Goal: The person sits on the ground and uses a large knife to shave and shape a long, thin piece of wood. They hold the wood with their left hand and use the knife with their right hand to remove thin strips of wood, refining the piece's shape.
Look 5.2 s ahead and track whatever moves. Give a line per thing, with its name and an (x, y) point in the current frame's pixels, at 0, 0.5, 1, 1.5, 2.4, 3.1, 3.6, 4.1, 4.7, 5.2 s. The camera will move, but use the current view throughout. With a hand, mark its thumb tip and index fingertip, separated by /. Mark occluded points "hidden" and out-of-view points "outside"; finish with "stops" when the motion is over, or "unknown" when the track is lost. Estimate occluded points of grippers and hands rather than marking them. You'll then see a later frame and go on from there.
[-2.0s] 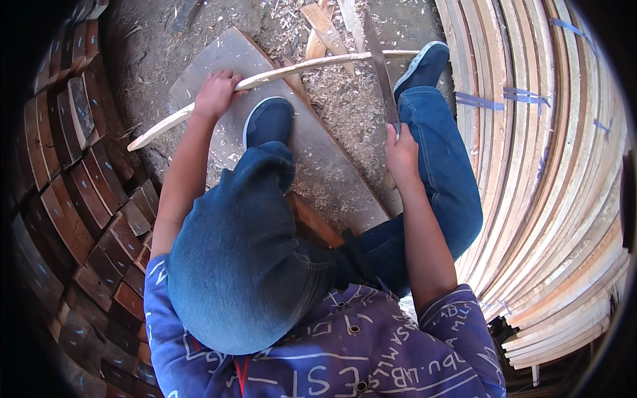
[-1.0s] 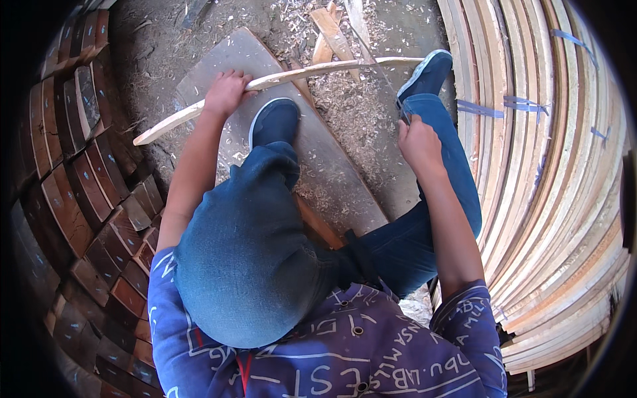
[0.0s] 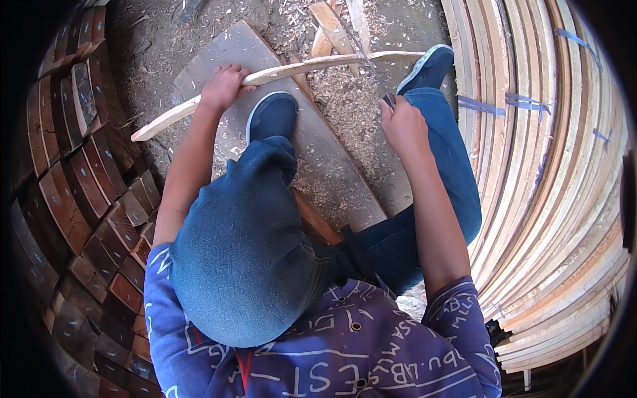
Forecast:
long pale wooden slat: (286, 71) (285, 70) (281, 70) (281, 70) (294, 64) (275, 71) stops
large knife with wooden handle: (379, 80) (385, 75) (376, 70) (376, 72) (372, 82) (374, 86) (354, 77) (347, 82) (329, 76) (353, 88)
left hand: (253, 92)/(247, 80) (251, 87)/(246, 76) (248, 88)/(241, 76) (249, 88)/(243, 76) (254, 92)/(242, 67) (225, 100)/(225, 72) (241, 87)/(219, 72) (243, 93)/(216, 77) stops
right hand: (384, 103)/(394, 107) (391, 95)/(400, 101) (381, 93)/(391, 100) (383, 97)/(393, 104) (380, 112)/(387, 123) (383, 117)/(389, 123) (356, 107)/(366, 113) (354, 118)/(364, 119) (346, 114)/(360, 120) (363, 119)/(373, 126)

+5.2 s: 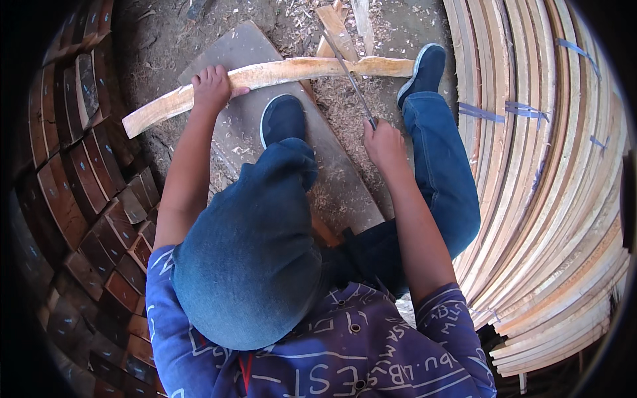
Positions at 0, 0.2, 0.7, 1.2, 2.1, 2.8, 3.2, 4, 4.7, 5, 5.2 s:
large knife with wooden handle: (358, 92) (364, 87) (356, 82) (386, 87) (405, 90) (394, 99) (378, 106) (349, 87) (385, 104) (380, 106) (396, 87)
right hand: (367, 123)/(377, 130) (371, 114)/(380, 124) (364, 105)/(371, 116) (395, 106)/(384, 122) (415, 111)/(402, 123) (405, 114)/(396, 133) (386, 132)/(386, 142) (363, 128)/(375, 128) (394, 121)/(381, 133) (398, 119)/(381, 131) (407, 109)/(388, 119)

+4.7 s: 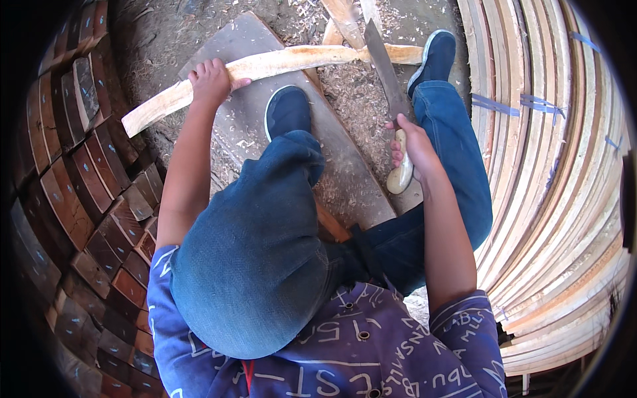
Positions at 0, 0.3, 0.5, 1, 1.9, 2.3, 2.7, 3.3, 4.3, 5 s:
long pale wooden slat: (278, 62) (280, 63) (276, 60) (282, 63) (326, 126) (326, 126) (326, 126) (300, 51) (299, 43) (292, 59)
large knife with wooden handle: (394, 95) (389, 97) (405, 76) (414, 93) (457, 257) (476, 293) (483, 225) (476, 182) (471, 185) (476, 198)
left hand: (249, 82)/(216, 68) (250, 82)/(218, 68) (249, 82)/(216, 68) (249, 84)/(217, 69) (200, 328)/(126, 291) (204, 293)/(142, 282) (217, 153)/(195, 117) (222, 81)/(227, 51) (227, 60)/(234, 53) (248, 64)/(253, 52)
right hand: (404, 112)/(390, 125) (408, 110)/(390, 123) (418, 100)/(398, 111) (422, 115)/(403, 128) (414, 286)/(426, 267) (421, 309)/(438, 295) (439, 261)/(450, 245) (443, 257)/(445, 237) (446, 258)/(445, 238) (447, 253)/(452, 233)

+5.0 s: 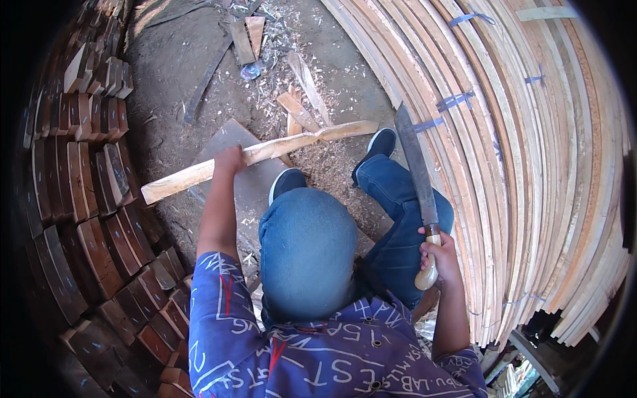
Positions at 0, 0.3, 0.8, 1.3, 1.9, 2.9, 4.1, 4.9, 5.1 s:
large knife with wooden handle: (424, 194) (432, 199) (415, 200) (386, 184) (330, 152) (329, 165) (295, 147) (309, 148) (299, 143)
left hand: (237, 161)/(239, 152) (245, 157)/(248, 150) (245, 167)/(250, 158) (225, 162)/(225, 151) (220, 162)/(223, 156) (224, 164)/(224, 160) stops
right hand: (422, 245)/(420, 230) (427, 253)/(426, 237) (420, 249)/(416, 235) (391, 224)/(390, 220) (337, 182)/(342, 178) (337, 189)/(343, 188) (316, 178)/(327, 183) stops

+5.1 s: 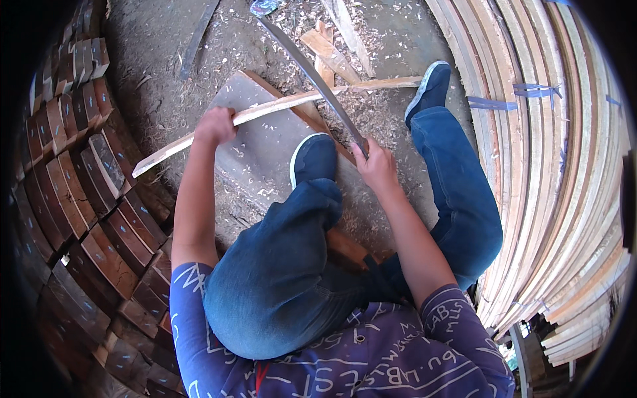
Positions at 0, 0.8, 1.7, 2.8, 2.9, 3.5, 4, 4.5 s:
large knife with wooden handle: (330, 99) (324, 102) (392, 104) (368, 115) (367, 108) (388, 93) (387, 94) (392, 101)
right hand: (355, 145)/(367, 149) (350, 145)/(363, 151) (397, 134)/(379, 141) (377, 141)/(368, 153) (376, 140)/(367, 154) (392, 126)/(377, 140) (385, 129)/(373, 145) (385, 137)/(376, 148)

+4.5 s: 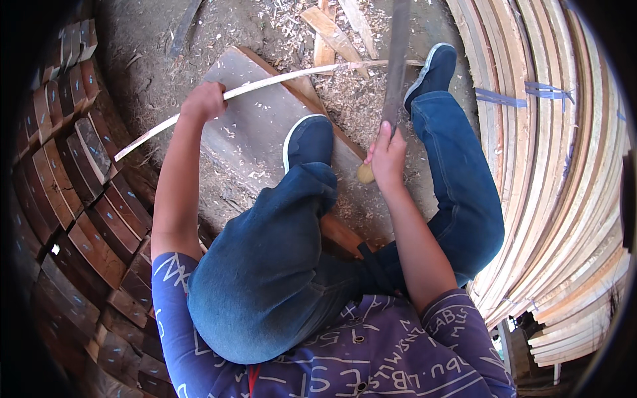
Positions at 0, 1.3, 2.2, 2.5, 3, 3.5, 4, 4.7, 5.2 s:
large knife with wooden handle: (394, 85) (386, 91) (371, 117) (370, 103) (351, 93) (340, 91) (319, 92) (360, 100) (361, 96)
right hand: (385, 122)/(374, 133) (381, 124)/(369, 136) (381, 157)/(384, 161) (377, 145)/(386, 139) (362, 138)/(373, 132) (354, 132)/(366, 128) (339, 131)/(351, 129) (370, 131)/(383, 136) (369, 132)/(382, 137)

